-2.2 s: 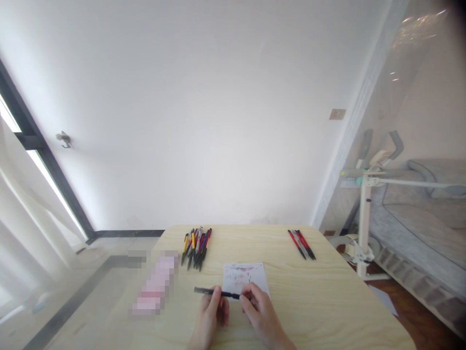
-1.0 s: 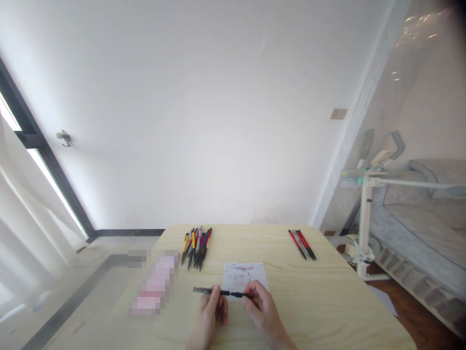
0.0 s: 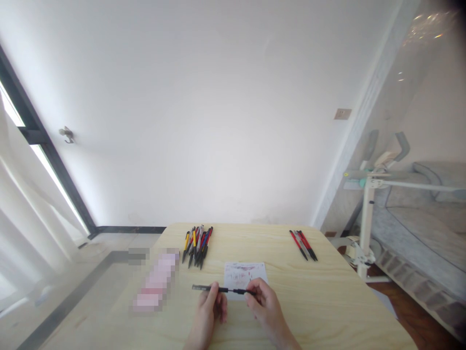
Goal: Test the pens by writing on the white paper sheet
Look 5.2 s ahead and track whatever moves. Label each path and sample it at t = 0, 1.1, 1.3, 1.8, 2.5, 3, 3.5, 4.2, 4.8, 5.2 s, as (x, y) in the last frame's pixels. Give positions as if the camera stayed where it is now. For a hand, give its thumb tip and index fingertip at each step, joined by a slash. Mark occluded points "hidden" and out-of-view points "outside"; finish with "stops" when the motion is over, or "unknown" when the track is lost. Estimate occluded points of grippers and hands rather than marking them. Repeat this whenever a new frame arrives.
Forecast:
black pen barrel: (210, 289) (208, 288) (208, 288) (208, 288) (209, 287) (208, 287) (211, 285) (216, 272) (223, 272) (226, 276)
black pen grip and tip section: (243, 292) (246, 290) (247, 291) (250, 290) (255, 289) (256, 288) (263, 282) (269, 278) (272, 274) (273, 275)
thin pen ink refill: (231, 291) (233, 290) (233, 290) (237, 289) (242, 288) (244, 287) (251, 281) (257, 275) (259, 271) (261, 270)
left hand: (217, 282)/(219, 304) (218, 282)/(218, 303) (218, 282)/(218, 303) (217, 282)/(218, 303) (217, 282)/(218, 302) (216, 282)/(217, 301) (219, 278)/(226, 285) (226, 268)/(224, 277) (232, 268)/(228, 282) (236, 276)/(226, 290)
right hand: (245, 294)/(248, 295) (249, 292)/(253, 294) (250, 292)/(254, 295) (254, 291)/(256, 292) (259, 289)/(260, 291) (261, 287)/(262, 291) (268, 282)/(268, 286) (274, 277)/(274, 281) (277, 275)/(276, 278) (278, 274)/(277, 277)

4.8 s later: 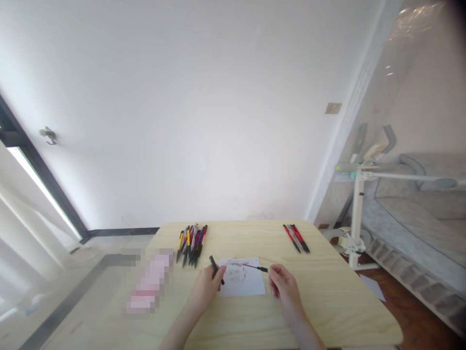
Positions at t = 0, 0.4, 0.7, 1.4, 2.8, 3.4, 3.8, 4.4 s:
black pen barrel: (217, 270) (220, 273) (222, 272) (223, 273) (228, 263) (229, 264) (230, 263) (227, 271)
left hand: (226, 266)/(222, 280) (230, 273)/(220, 287) (227, 270)/(219, 281) (228, 270)/(217, 279) (235, 274)/(233, 278) (241, 275)/(240, 283) (234, 272)/(232, 278) (222, 268)/(223, 273)

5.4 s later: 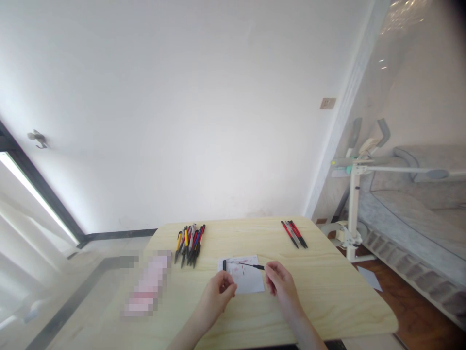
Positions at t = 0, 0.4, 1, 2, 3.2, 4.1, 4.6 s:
black pen grip and tip section: (261, 267) (255, 271) (248, 277) (246, 280) (248, 280) (250, 280) (252, 279)
thin pen ink refill: (250, 265) (243, 270) (237, 277) (235, 283) stops
left hand: (235, 284)/(233, 289) (237, 280)/(239, 284) (237, 277)/(239, 280) (235, 283)/(235, 284) (230, 285)/(230, 284) stops
right hand: (266, 267)/(266, 272) (260, 270)/(261, 275) (253, 276)/(254, 280) (250, 280)/(251, 279) (251, 281)/(252, 279) stops

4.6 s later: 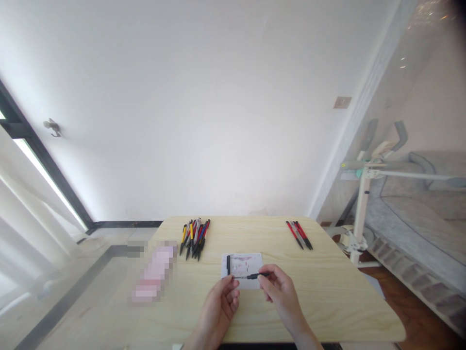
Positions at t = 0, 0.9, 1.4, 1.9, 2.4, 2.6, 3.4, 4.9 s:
black pen grip and tip section: (257, 275) (259, 273) (261, 269) (261, 265) stops
thin pen ink refill: (237, 278) (232, 274) (214, 266) (212, 270) (212, 274) (212, 275) (214, 274) (216, 276)
left hand: (232, 278)/(232, 278) (226, 274)/(227, 274) (210, 268)/(210, 268) (209, 270)/(209, 270) (211, 273)/(211, 275) stops

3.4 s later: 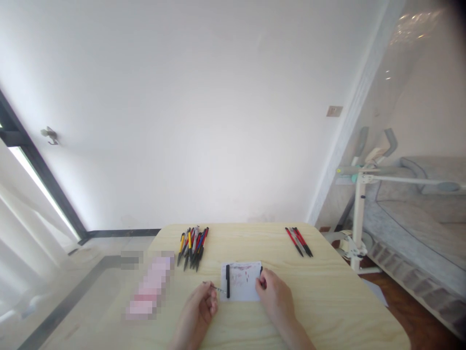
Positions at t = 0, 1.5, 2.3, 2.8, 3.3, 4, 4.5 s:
thin pen ink refill: (213, 286) (215, 288) (215, 291) stops
right hand: (263, 281)/(263, 287) (260, 281)/(259, 282) (249, 281)/(249, 281) (226, 303)/(224, 297) (228, 299)/(226, 298) (230, 300)/(226, 299) (232, 299)/(228, 300)

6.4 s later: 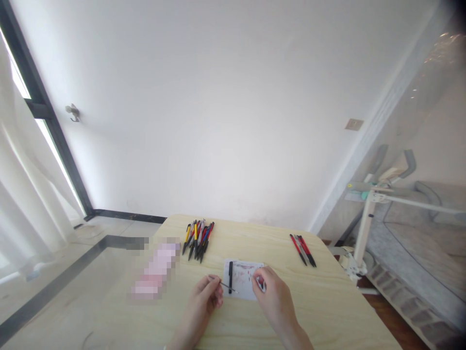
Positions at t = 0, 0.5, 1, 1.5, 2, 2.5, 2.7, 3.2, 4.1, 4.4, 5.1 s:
thin pen ink refill: (223, 284) (222, 284) (221, 284) (221, 284) (222, 286) (222, 286) (221, 287) (221, 289) (239, 277) (245, 270) (244, 283)
left hand: (220, 279)/(220, 285) (220, 279)/(219, 284) (218, 278)/(219, 285) (218, 279)/(219, 286) (218, 278)/(218, 285) (218, 278)/(218, 288) (218, 277)/(219, 287) (221, 278)/(224, 292) (243, 263)/(241, 281) (248, 257)/(243, 271) (249, 262)/(244, 269)
right hand: (258, 279)/(255, 281) (257, 272)/(256, 274) (256, 271)/(256, 274) (256, 274)/(256, 277) (255, 273)/(256, 277) (257, 268)/(259, 276) (263, 268)/(264, 277) (268, 273)/(266, 280) stops

